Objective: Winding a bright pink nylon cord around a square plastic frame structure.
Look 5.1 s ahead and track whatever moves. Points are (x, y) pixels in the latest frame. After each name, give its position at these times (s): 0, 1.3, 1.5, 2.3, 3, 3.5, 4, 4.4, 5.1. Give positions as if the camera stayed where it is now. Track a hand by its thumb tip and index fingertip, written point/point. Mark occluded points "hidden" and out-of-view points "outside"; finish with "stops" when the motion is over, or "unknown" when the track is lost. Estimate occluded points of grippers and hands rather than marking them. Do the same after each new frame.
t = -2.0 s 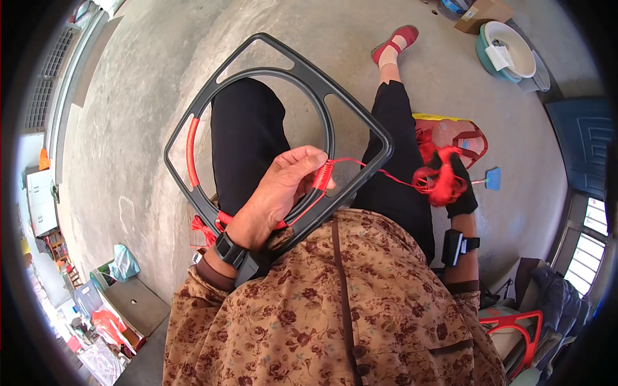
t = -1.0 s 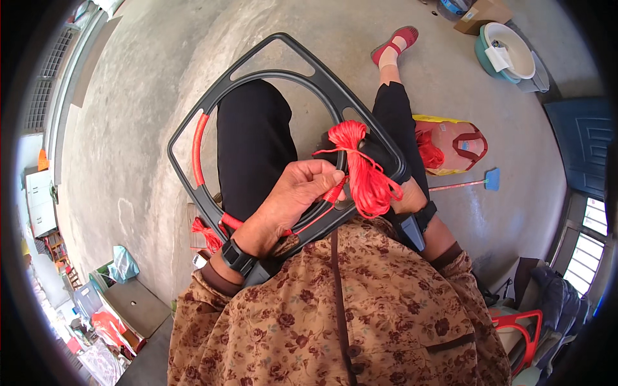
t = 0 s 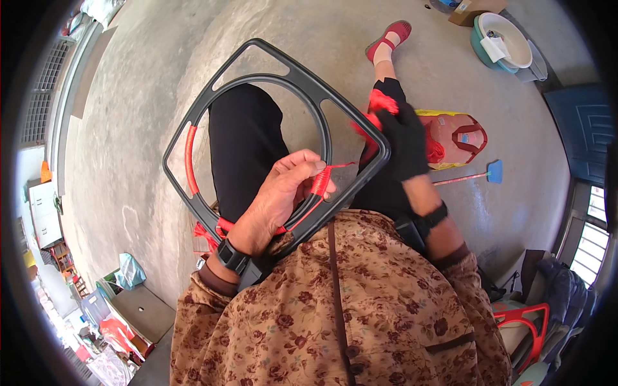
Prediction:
black square plastic frame: (271, 150) (272, 148) (275, 148) (269, 148) (275, 151) (273, 152) (272, 155) (286, 153) (275, 151)
bright pink nylon cord bundle: (375, 114) (413, 170) (376, 117) (341, 152) (428, 182) (424, 192) (441, 163) (313, 130) (360, 172)
left hand: (320, 163)/(324, 166) (316, 152)/(321, 163) (322, 159)/(325, 170) (311, 157)/(320, 170) (324, 158)/(334, 168) (327, 173)/(336, 186) (324, 173)/(333, 185) (338, 184)/(346, 194) (333, 180)/(337, 192)
right hand: (383, 111)/(379, 105) (425, 150)/(423, 136) (379, 116)/(378, 105) (350, 154)/(341, 141) (451, 159)/(434, 148) (442, 173)/(429, 163) (462, 150)/(452, 142) (354, 139)/(348, 127) (365, 163)/(360, 149)

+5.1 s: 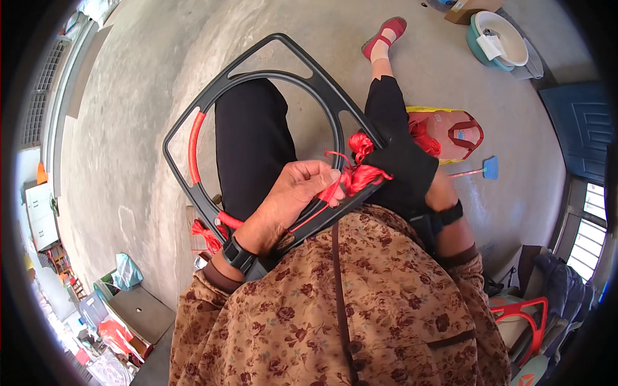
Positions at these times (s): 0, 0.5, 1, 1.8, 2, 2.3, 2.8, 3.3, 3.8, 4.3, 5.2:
black square plastic frame: (277, 146) (273, 147) (271, 146) (293, 142) (294, 142) (281, 144) (273, 146) (300, 142) (295, 140) (277, 145) (295, 142)
bright pink nylon cord bundle: (360, 167) (435, 177) (472, 138) (359, 170) (372, 170) (378, 178) (464, 194) (332, 117) (373, 156) (447, 201) (318, 140)
left hand: (335, 174)/(339, 186) (325, 159)/(329, 168) (317, 156)/(321, 163) (341, 177)/(347, 181) (340, 178)/(345, 186) (336, 168)/(339, 179) (319, 153)/(323, 163) (346, 177)/(347, 185) (342, 177)/(347, 184) (327, 159)/(332, 169) (352, 178)/(355, 184)
right hand: (365, 157)/(360, 144) (445, 162)/(440, 152) (473, 143)/(469, 133) (364, 158)/(353, 153) (370, 141)/(360, 138) (384, 161)/(379, 150) (477, 165)/(462, 164) (373, 132)/(371, 118) (370, 145)/(356, 136) (452, 181)/(439, 177) (368, 172)/(361, 154)

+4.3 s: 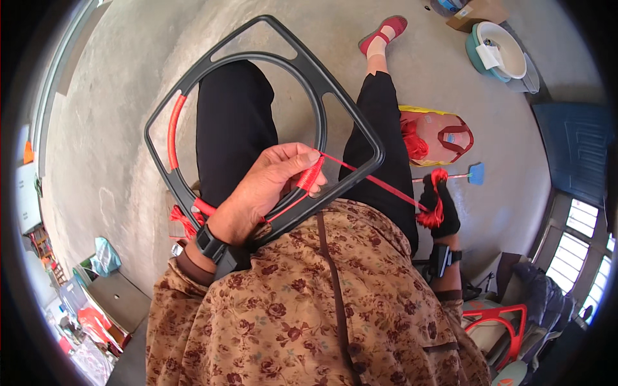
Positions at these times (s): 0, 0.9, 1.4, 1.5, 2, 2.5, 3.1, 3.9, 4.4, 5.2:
black square plastic frame: (263, 132) (281, 131) (266, 134) (262, 133) (266, 133) (278, 132) (280, 129) (265, 132) (278, 132) (271, 135)
bright pink nylon cord bundle: (433, 204) (306, 131) (364, 157) (366, 169) (436, 186) (311, 119) (368, 160) (441, 188) (330, 107) (353, 164)
left hand: (314, 151)/(318, 162) (339, 173)/(341, 179) (329, 165)/(335, 173) (325, 161)/(331, 170) (317, 147)/(321, 158) (333, 168)/(337, 175) (333, 167)/(337, 176) (318, 145)/(324, 159) (332, 163)/(333, 174) (332, 159)/(333, 170)
right hand: (440, 184)/(426, 179) (355, 168)/(349, 149) (367, 165)/(358, 130) (376, 171)/(367, 146) (443, 165)/(430, 159) (374, 158)/(370, 125) (359, 147)/(344, 122) (456, 165)/(437, 156) (368, 126)/(372, 108) (358, 158)/(353, 121)

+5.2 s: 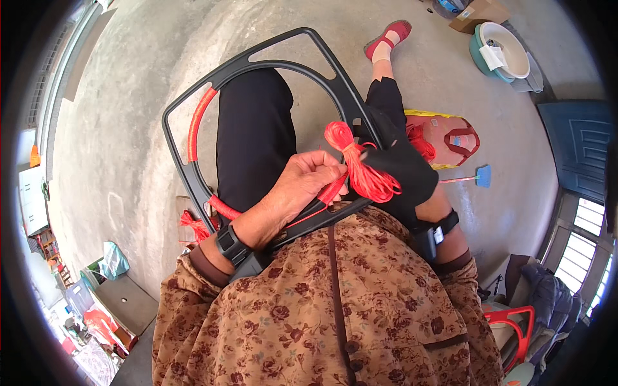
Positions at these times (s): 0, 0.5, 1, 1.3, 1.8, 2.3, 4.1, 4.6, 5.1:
bright pink nylon cord bundle: (361, 169) (366, 181) (388, 203) (388, 201) (417, 162) (406, 127) (450, 204) (321, 122) (359, 166)
left hand: (341, 164)/(342, 174) (338, 162)/(337, 174) (325, 149)/(328, 156) (310, 144)/(318, 150) (331, 165)/(337, 173) (337, 169)/(342, 181) (321, 149)/(327, 159) (338, 167)/(342, 178) (336, 168)/(340, 181)
right hand: (366, 163)/(360, 126) (380, 145)/(363, 147) (429, 216)/(395, 189) (410, 233)/(390, 203) (422, 158)/(422, 152) (418, 120)/(415, 110) (454, 172)/(453, 170) (367, 132)/(365, 114) (364, 163)/(358, 140)

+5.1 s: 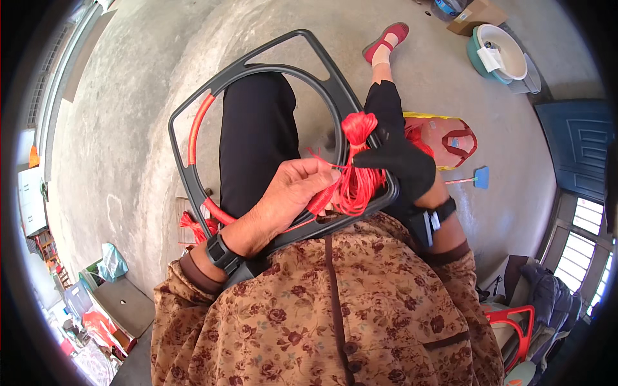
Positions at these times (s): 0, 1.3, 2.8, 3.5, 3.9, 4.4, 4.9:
bright pink nylon cord bundle: (358, 169) (392, 122) (430, 178) (334, 170) (358, 178) (451, 203) (444, 214)
left hand: (334, 171)/(339, 183) (318, 151)/(318, 170) (320, 150)/(324, 160) (329, 166)/(337, 169) (334, 167)/(343, 177) (332, 173)/(339, 191) (331, 167)/(335, 178)
right hand: (363, 166)/(357, 143) (403, 115)/(409, 105) (427, 161)/(429, 159) (351, 166)/(343, 141) (364, 176)/(358, 157) (470, 173)/(455, 166) (460, 184)/(442, 182)

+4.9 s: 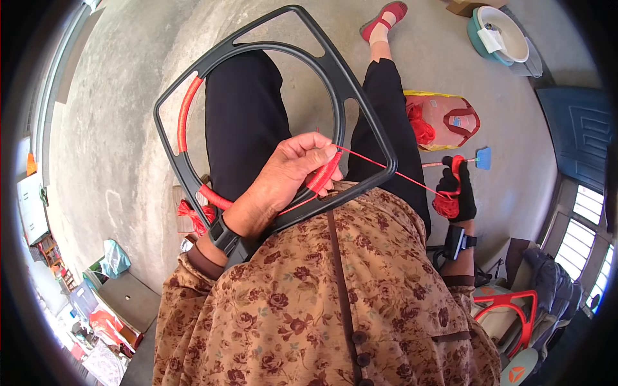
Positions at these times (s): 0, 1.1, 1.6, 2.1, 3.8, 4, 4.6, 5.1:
bright pink nylon cord bundle: (448, 194) (369, 146) (366, 156) (453, 165) (342, 155) (364, 151) (424, 169) (306, 112)
left hand: (331, 145)/(336, 156) (341, 156)/(343, 163) (340, 152)/(339, 162) (326, 139)/(331, 145) (337, 149)/(341, 151) (335, 149)/(336, 154) (327, 136)/(330, 145) (339, 150)/(342, 157)
right hand: (464, 163)/(445, 161) (364, 148)/(361, 115) (384, 132)/(368, 126) (469, 147)/(453, 140) (365, 100)/(350, 102) (359, 121)/(349, 124) (432, 138)/(421, 130) (354, 83)/(341, 84)

